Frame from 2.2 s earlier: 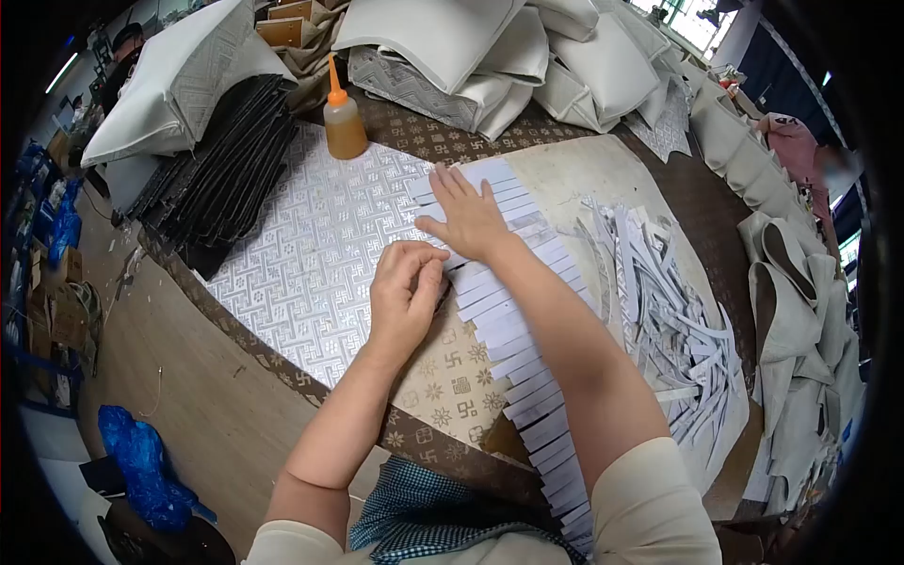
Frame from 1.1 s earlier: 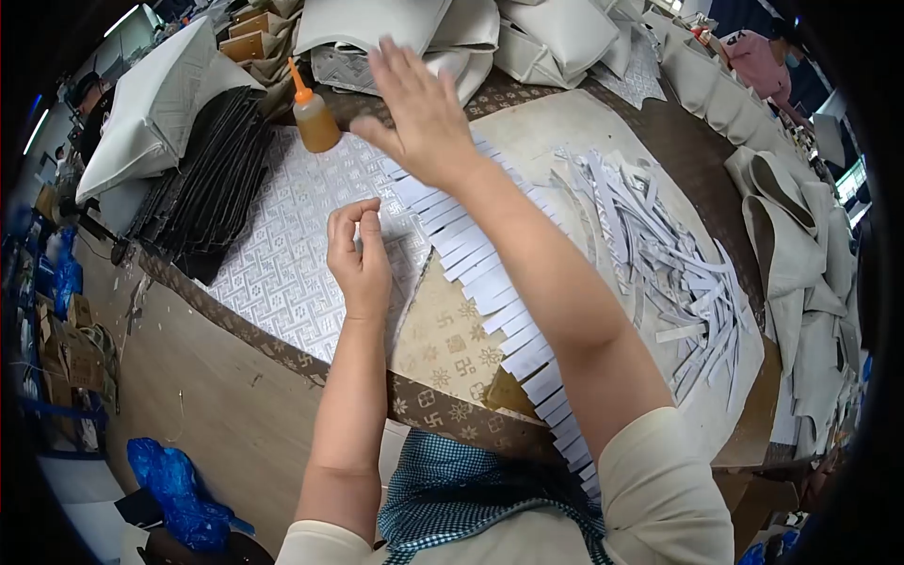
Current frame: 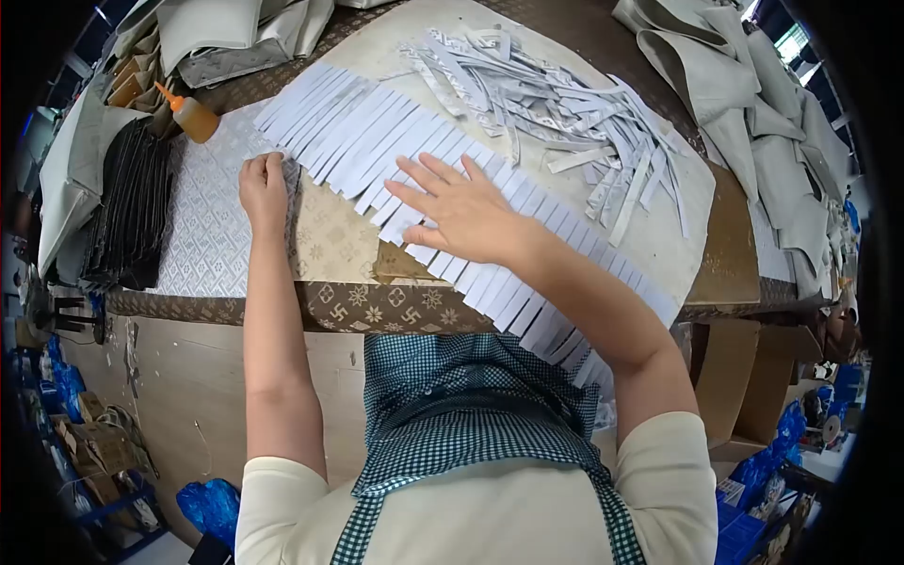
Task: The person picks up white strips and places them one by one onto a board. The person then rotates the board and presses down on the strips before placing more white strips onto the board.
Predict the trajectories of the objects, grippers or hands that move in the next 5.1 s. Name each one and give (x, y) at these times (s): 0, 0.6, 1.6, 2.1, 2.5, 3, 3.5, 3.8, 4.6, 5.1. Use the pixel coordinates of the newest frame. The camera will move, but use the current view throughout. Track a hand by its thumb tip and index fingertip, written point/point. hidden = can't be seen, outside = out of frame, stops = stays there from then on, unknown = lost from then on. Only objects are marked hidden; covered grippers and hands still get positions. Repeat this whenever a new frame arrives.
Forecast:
large cream work board: (501, 148) (501, 148) (518, 184) (551, 176) (537, 168) (526, 170) (509, 175) (508, 174) (512, 153) (503, 154)
left hand: (272, 155)/(276, 157) (318, 186)/(317, 174) (511, 258)/(500, 204) (484, 165)/(493, 130) (509, 337)/(532, 261) (401, 343)/(459, 289) (383, 354)/(415, 311) (366, 319)/(399, 279) (310, 240)/(278, 188) (352, 219)/(356, 214)
right hand: (404, 236)/(392, 183) (602, 301)/(623, 218) (674, 246)/(693, 222) (653, 296)/(681, 276) (697, 266)/(713, 240) (646, 270)/(664, 244) (633, 316)/(655, 281) (624, 323)/(649, 289) (625, 290)/(636, 265) (609, 274)/(628, 241)

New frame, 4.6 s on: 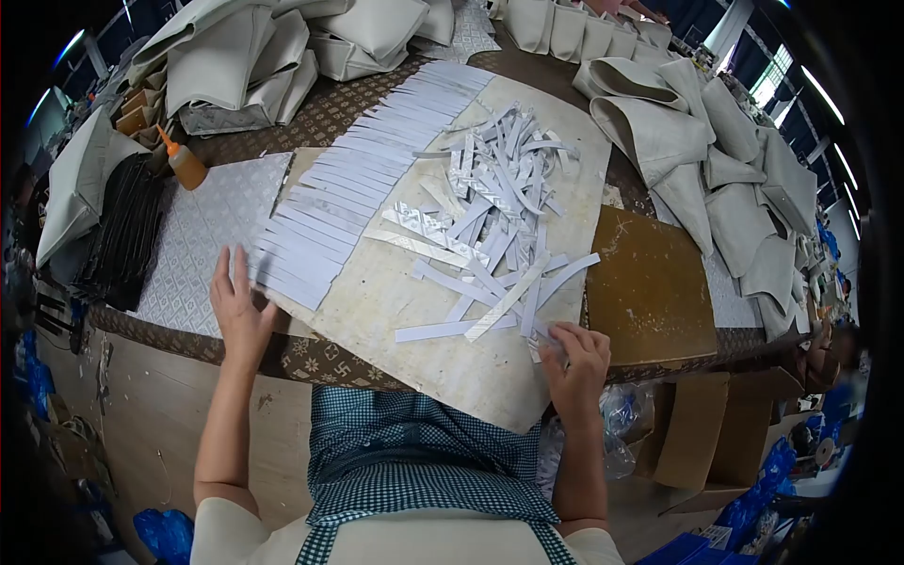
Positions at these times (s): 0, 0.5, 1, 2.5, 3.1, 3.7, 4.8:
white strip: (508, 299) (508, 299) (508, 299) (508, 299) (511, 269) (474, 358) (465, 381)
left hand: (265, 294)/(241, 246) (297, 280)/(304, 276) (323, 253)/(327, 253) (424, 292)/(422, 290) (469, 302)/(462, 295) (437, 339)/(437, 344) (418, 353)/(412, 347)
right hand: (544, 353)/(557, 329) (531, 339)/(551, 307) (525, 339)/(549, 307) (520, 287)/(528, 274) (536, 292)/(547, 267) (517, 376)/(516, 360) (507, 401)/(513, 401)

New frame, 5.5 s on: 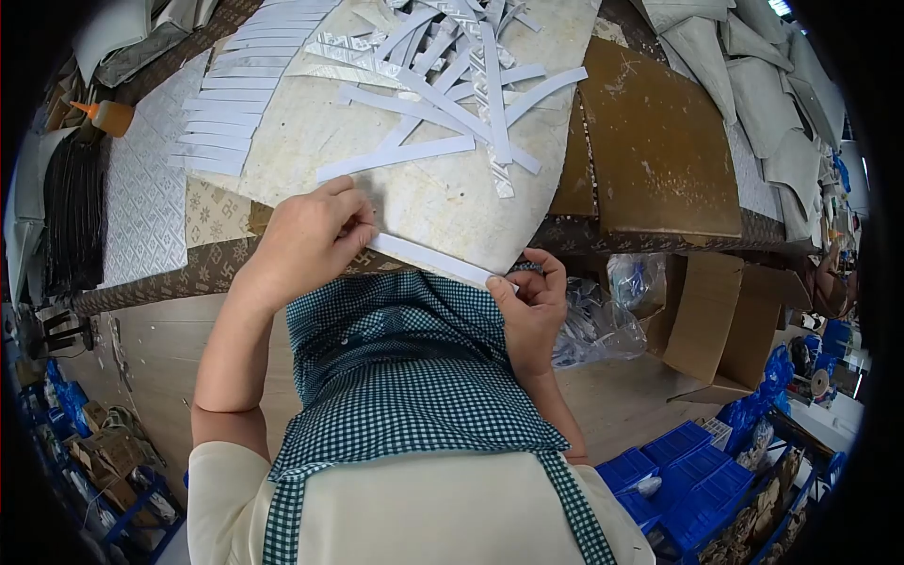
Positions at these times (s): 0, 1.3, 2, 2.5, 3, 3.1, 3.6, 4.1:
white strip: (431, 258) (448, 268) stops
white strip: (397, 155) (397, 155) (389, 162) (444, 223) (442, 242) (443, 243) (451, 247) (476, 264)
left hand: (366, 232)/(359, 224) (416, 291)/(439, 264) (326, 181)/(318, 170) (374, 203)/(368, 196) (376, 212)/(371, 208) (378, 213)/(372, 209) (378, 215)/(375, 204) (442, 264)/(466, 246)
right hand: (492, 280)/(524, 254) (492, 273)/(492, 275) (453, 156)/(448, 142) (512, 240)/(522, 236) (509, 259)/(516, 255) (510, 263)/(517, 259) (523, 261)/(536, 246) (516, 272)/(521, 273)

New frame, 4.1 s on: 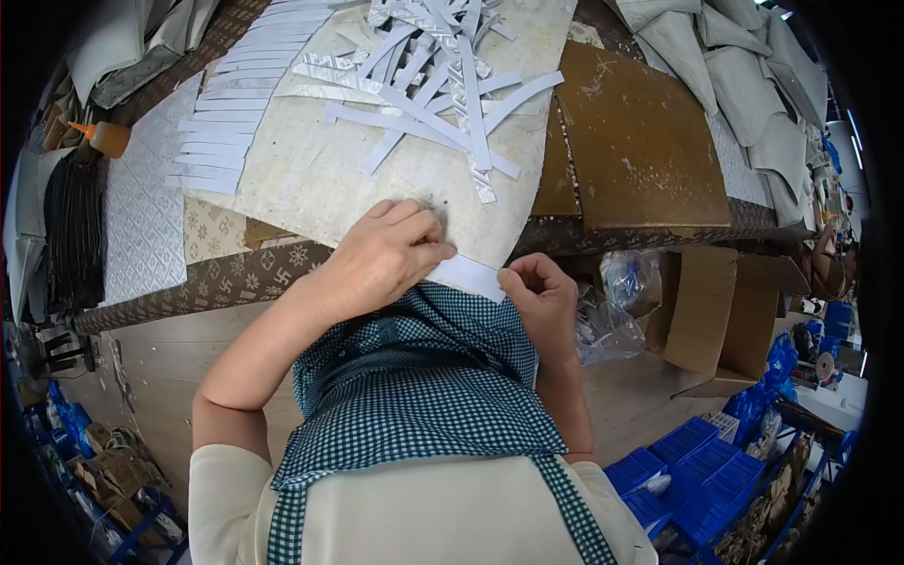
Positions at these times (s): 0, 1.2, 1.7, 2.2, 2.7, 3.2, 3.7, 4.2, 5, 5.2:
white strip: (463, 268) (431, 257) stops
white strip: (428, 117) (447, 143) (453, 220) (443, 240) stops
white strip: (475, 106) (475, 106) (475, 106) (475, 106) (475, 106) (483, 103) (420, 158) (435, 214) (444, 228) (443, 229)
left hand: (429, 270)/(451, 251) (356, 128)/(351, 124) (381, 195)/(374, 194) (379, 212)/(376, 208) (380, 213)/(378, 206) (387, 198)/(388, 190) (369, 126)/(378, 90) (372, 187)/(372, 184) (381, 198)/(379, 192) (384, 197)/(385, 191)
right hand: (503, 275)/(509, 276) (509, 176)/(511, 160) (525, 251)/(522, 225) (517, 256)/(520, 252) (509, 264)/(517, 263) (477, 163)/(499, 151) (497, 204)/(496, 194) (504, 235)/(507, 232) (510, 247)/(519, 244) (509, 249)/(523, 248)

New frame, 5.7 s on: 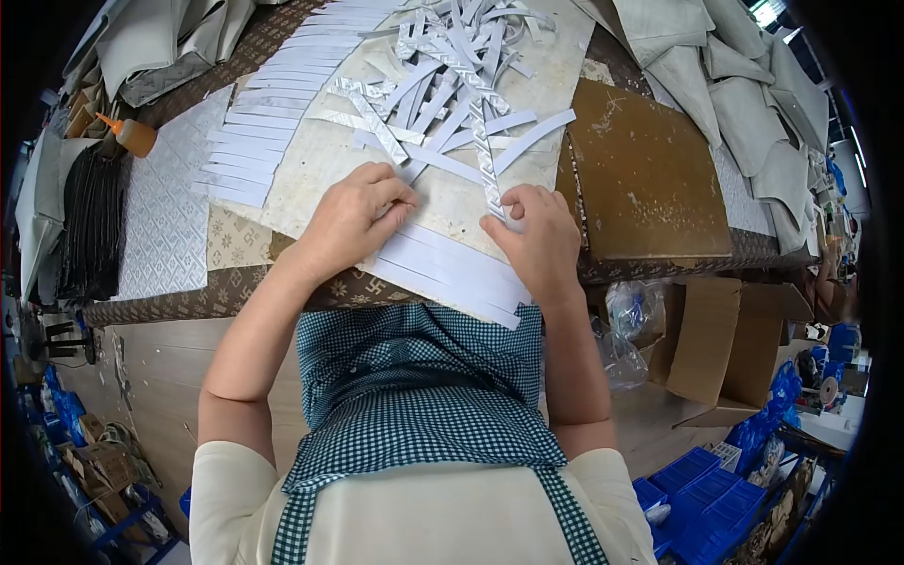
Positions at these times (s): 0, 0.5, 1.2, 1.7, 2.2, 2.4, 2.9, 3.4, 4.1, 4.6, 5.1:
white strip with silver face: (484, 162) (476, 159) (470, 211) (469, 238) stops
white strip: (431, 158) (431, 158) (431, 158) (431, 158) (431, 158) (431, 158) (444, 163) (468, 207) (477, 223) (481, 228) (481, 230)
left hand: (404, 210)/(410, 203) (420, 176)/(418, 172) (413, 172)/(417, 169) (411, 207)/(406, 204) (409, 209)/(405, 204) (417, 214)/(421, 206) (409, 168)/(417, 150) (418, 191)/(416, 189) (419, 196)/(427, 191) (418, 203)/(447, 201) (427, 203)/(447, 179)
right hand: (496, 216)/(508, 207) (498, 211)/(509, 206) (534, 245)/(533, 240) (533, 258)/(536, 256) (534, 266)/(539, 264) (536, 262)/(544, 260) (474, 176)/(478, 165) (532, 220)/(537, 219) (540, 243)/(546, 242) (535, 254)/(541, 253) (529, 155)/(521, 135)

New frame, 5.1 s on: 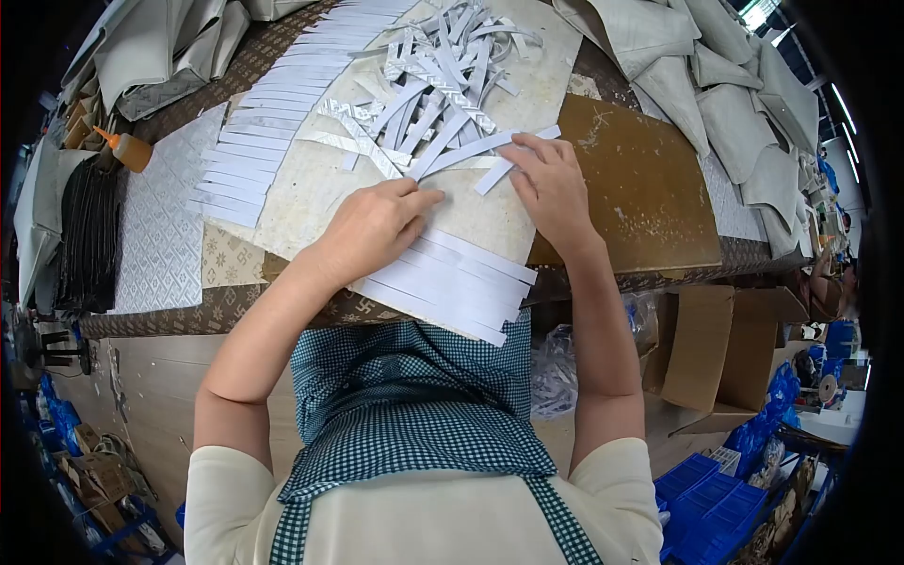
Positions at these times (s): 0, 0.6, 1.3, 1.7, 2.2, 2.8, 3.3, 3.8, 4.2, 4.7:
white strip: (508, 162) (483, 184) (464, 226) (468, 231) stops
white strip: (441, 143) (441, 143) (441, 143) (441, 143) (441, 143) (454, 124) (477, 194) (473, 211) (478, 217) (478, 218)
left hand: (414, 224)/(434, 200) (446, 181)/(449, 171) (404, 201)/(402, 202) (409, 199)/(403, 202) (412, 195)/(406, 192) (415, 165)/(403, 161) (425, 186)/(425, 179) (418, 190)/(422, 187) stops
right hand: (514, 174)/(506, 155) (497, 192)/(501, 180) (518, 242)/(524, 239) (525, 251)/(531, 250) (527, 251)/(536, 251) (498, 177)/(501, 147) (520, 200)/(524, 192) (516, 222)/(522, 220) (531, 230)/(535, 232) (529, 234)/(535, 237)

